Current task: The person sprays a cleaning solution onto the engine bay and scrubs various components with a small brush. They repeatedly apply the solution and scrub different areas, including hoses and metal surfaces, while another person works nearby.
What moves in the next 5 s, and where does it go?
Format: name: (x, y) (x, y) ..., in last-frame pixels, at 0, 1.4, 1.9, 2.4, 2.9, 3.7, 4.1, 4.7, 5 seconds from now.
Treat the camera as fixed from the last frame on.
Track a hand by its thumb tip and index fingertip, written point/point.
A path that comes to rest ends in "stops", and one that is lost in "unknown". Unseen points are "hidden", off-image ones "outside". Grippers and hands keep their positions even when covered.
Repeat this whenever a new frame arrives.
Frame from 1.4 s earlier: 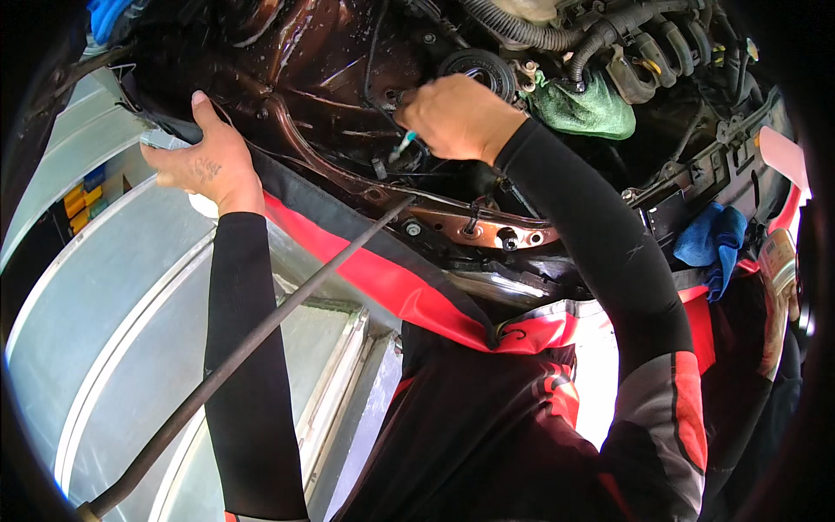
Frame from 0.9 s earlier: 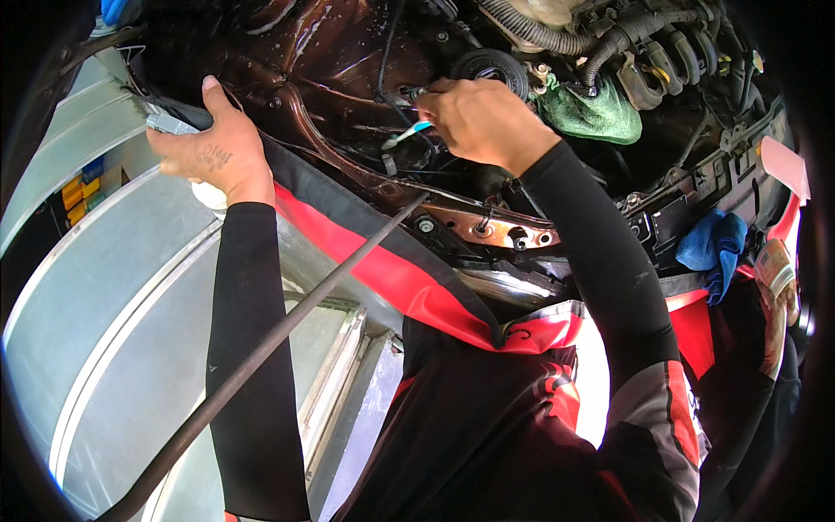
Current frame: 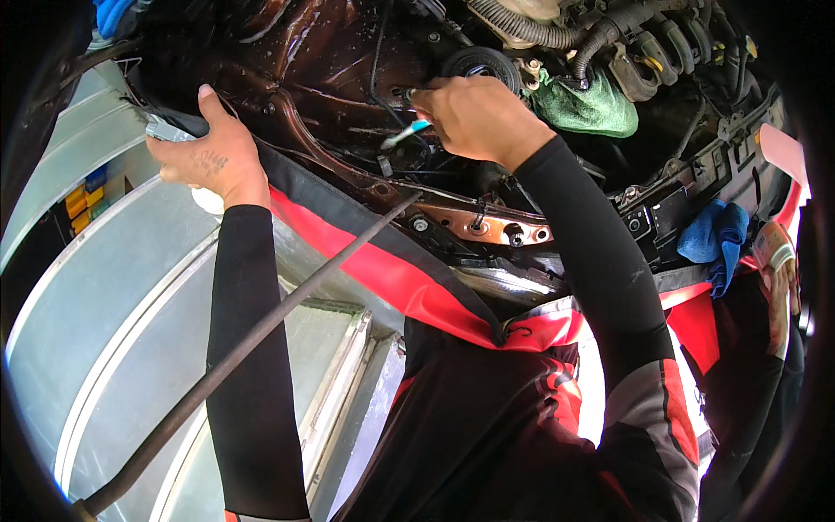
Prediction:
teal and white toothbrush: (414, 128) (408, 140) (382, 143) (414, 132) (408, 137) (416, 135) (416, 129) (438, 136) (430, 148)
right hand: (437, 132)/(424, 116) (432, 143)/(411, 118) (407, 145)/(395, 134) (417, 116)/(426, 115) (416, 120)/(415, 115) (422, 120)/(426, 114) (423, 121)/(428, 116) (443, 119)/(450, 114) (441, 131)/(438, 122)

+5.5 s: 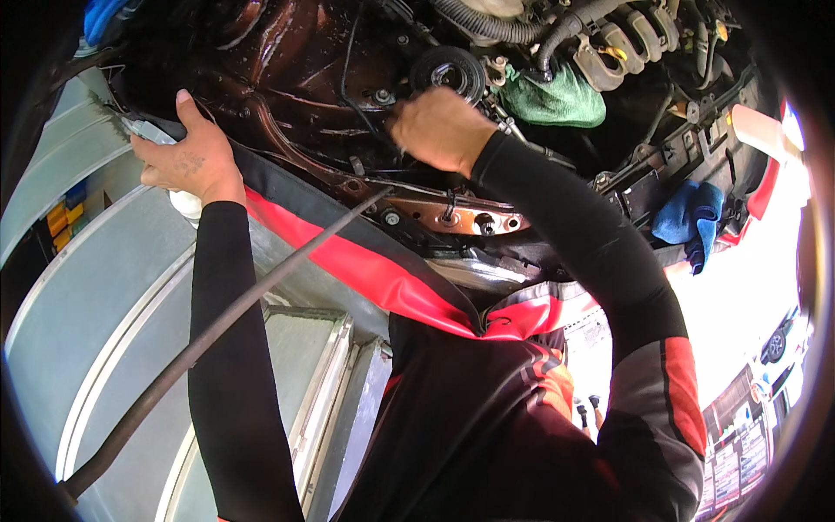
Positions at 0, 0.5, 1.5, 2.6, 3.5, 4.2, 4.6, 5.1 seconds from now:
teal and white toothbrush: (402, 151) (417, 135) (382, 144) (393, 139) (376, 139) (380, 135) (382, 149) (397, 131)
right hand: (411, 132)/(412, 123) (419, 121)/(424, 117) (404, 127)/(406, 122) (406, 122)/(391, 110) (406, 140)/(387, 121) (384, 123)/(378, 113) (398, 137)/(405, 135) (401, 123)/(412, 124)

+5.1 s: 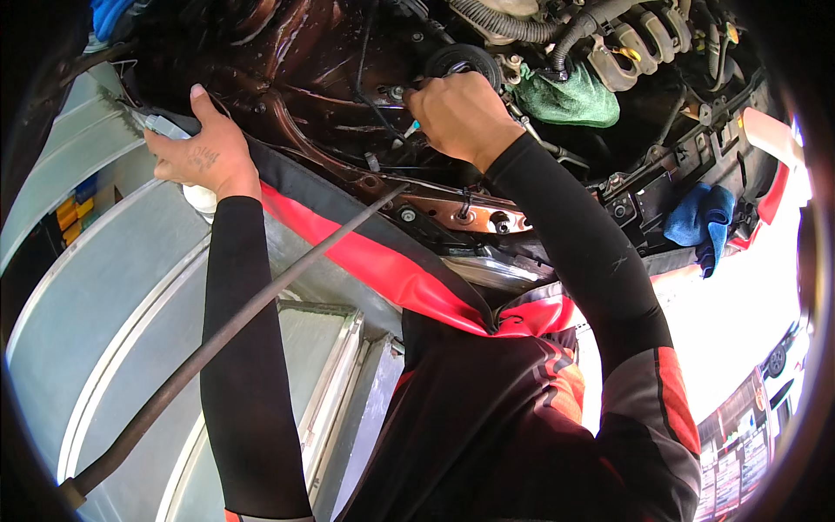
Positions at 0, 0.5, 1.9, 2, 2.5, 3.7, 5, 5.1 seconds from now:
teal and white toothbrush: (412, 128) (407, 136) (370, 112) (407, 103) (348, 111) (335, 67) (322, 43) (305, 63)
right hand: (417, 120)/(428, 121) (418, 129)/(423, 129) (403, 95)/(393, 90) (410, 93)/(399, 88) (366, 97)/(353, 90) (348, 50)/(341, 43) (347, 36)/(342, 30) (327, 55)/(325, 48)

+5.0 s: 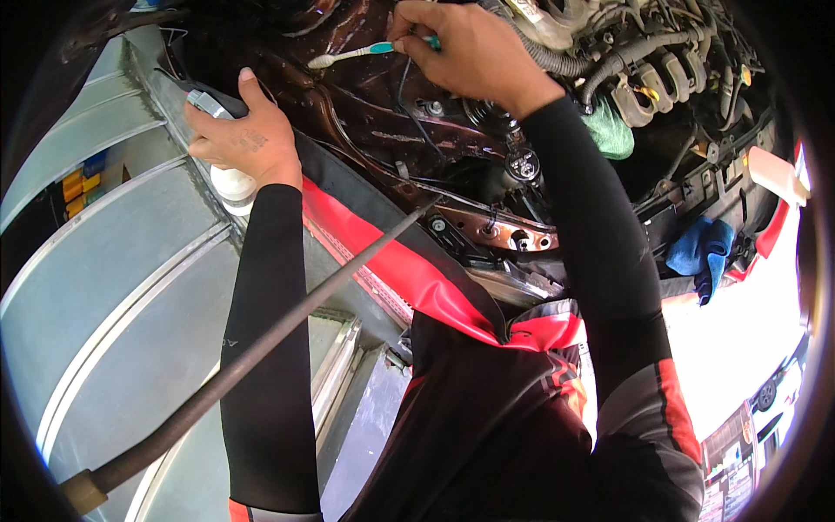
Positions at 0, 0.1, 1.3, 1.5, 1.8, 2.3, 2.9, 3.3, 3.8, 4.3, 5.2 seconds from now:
teal and white toothbrush: (376, 50) (355, 66) (356, 68) (357, 66) (365, 106) (352, 79) (374, 86) (395, 96) (432, 118) (386, 115) (398, 103)
right hand: (400, 46)/(396, 40) (378, 62)/(376, 55) (371, 66)/(367, 61) (383, 53)/(376, 47) (381, 92)/(374, 88) (381, 82)/(371, 74) (398, 70)/(390, 62) (419, 88)/(413, 81) (427, 100)/(421, 92) (407, 102)/(403, 97) (432, 97)/(418, 86)

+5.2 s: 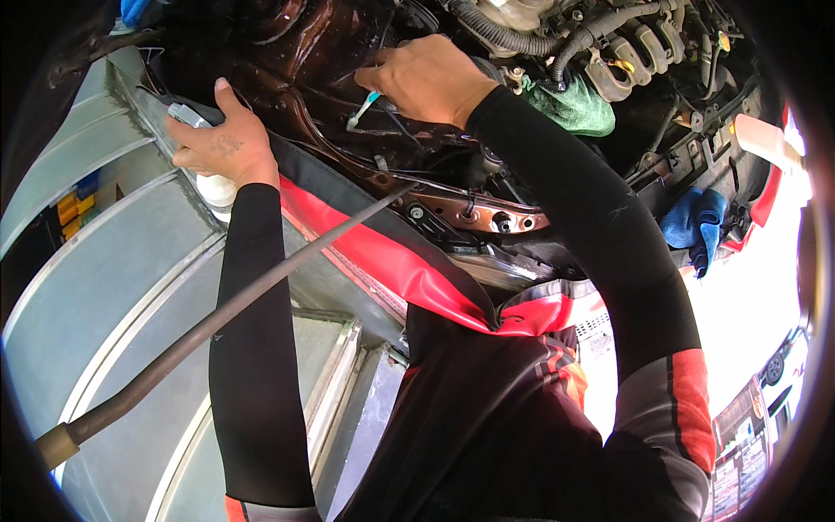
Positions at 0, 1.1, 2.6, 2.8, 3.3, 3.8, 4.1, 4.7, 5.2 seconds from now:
teal and white toothbrush: (370, 98) (445, 124) hidden hidden hidden hidden hidden hidden (421, 97)
right hand: (403, 89)/(389, 80) (424, 100)/(434, 94) (432, 114)/(439, 111) (432, 123)/(438, 121) (427, 127)/(433, 124) (414, 129)/(419, 122) (423, 129)/(427, 125) (427, 129)/(430, 124) (445, 105)/(445, 97)

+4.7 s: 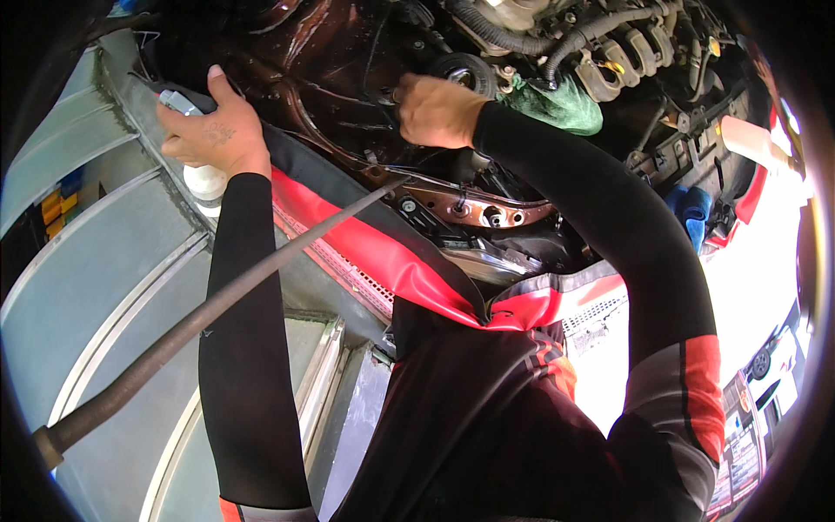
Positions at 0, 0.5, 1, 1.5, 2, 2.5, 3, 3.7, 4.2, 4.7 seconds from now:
teal and white toothbrush: hidden (414, 91) (417, 89) (382, 102) (384, 85) (398, 74) (378, 99) (373, 102) (388, 104) (374, 95)
right hand: (417, 125)/(420, 120) (438, 100)/(438, 93) (409, 120)/(416, 109) (396, 127)/(402, 113) (390, 114)/(396, 111) (394, 109)/(400, 104) (386, 125)/(397, 116) (384, 124)/(391, 109) (399, 123)/(406, 108) (387, 117)/(393, 110)

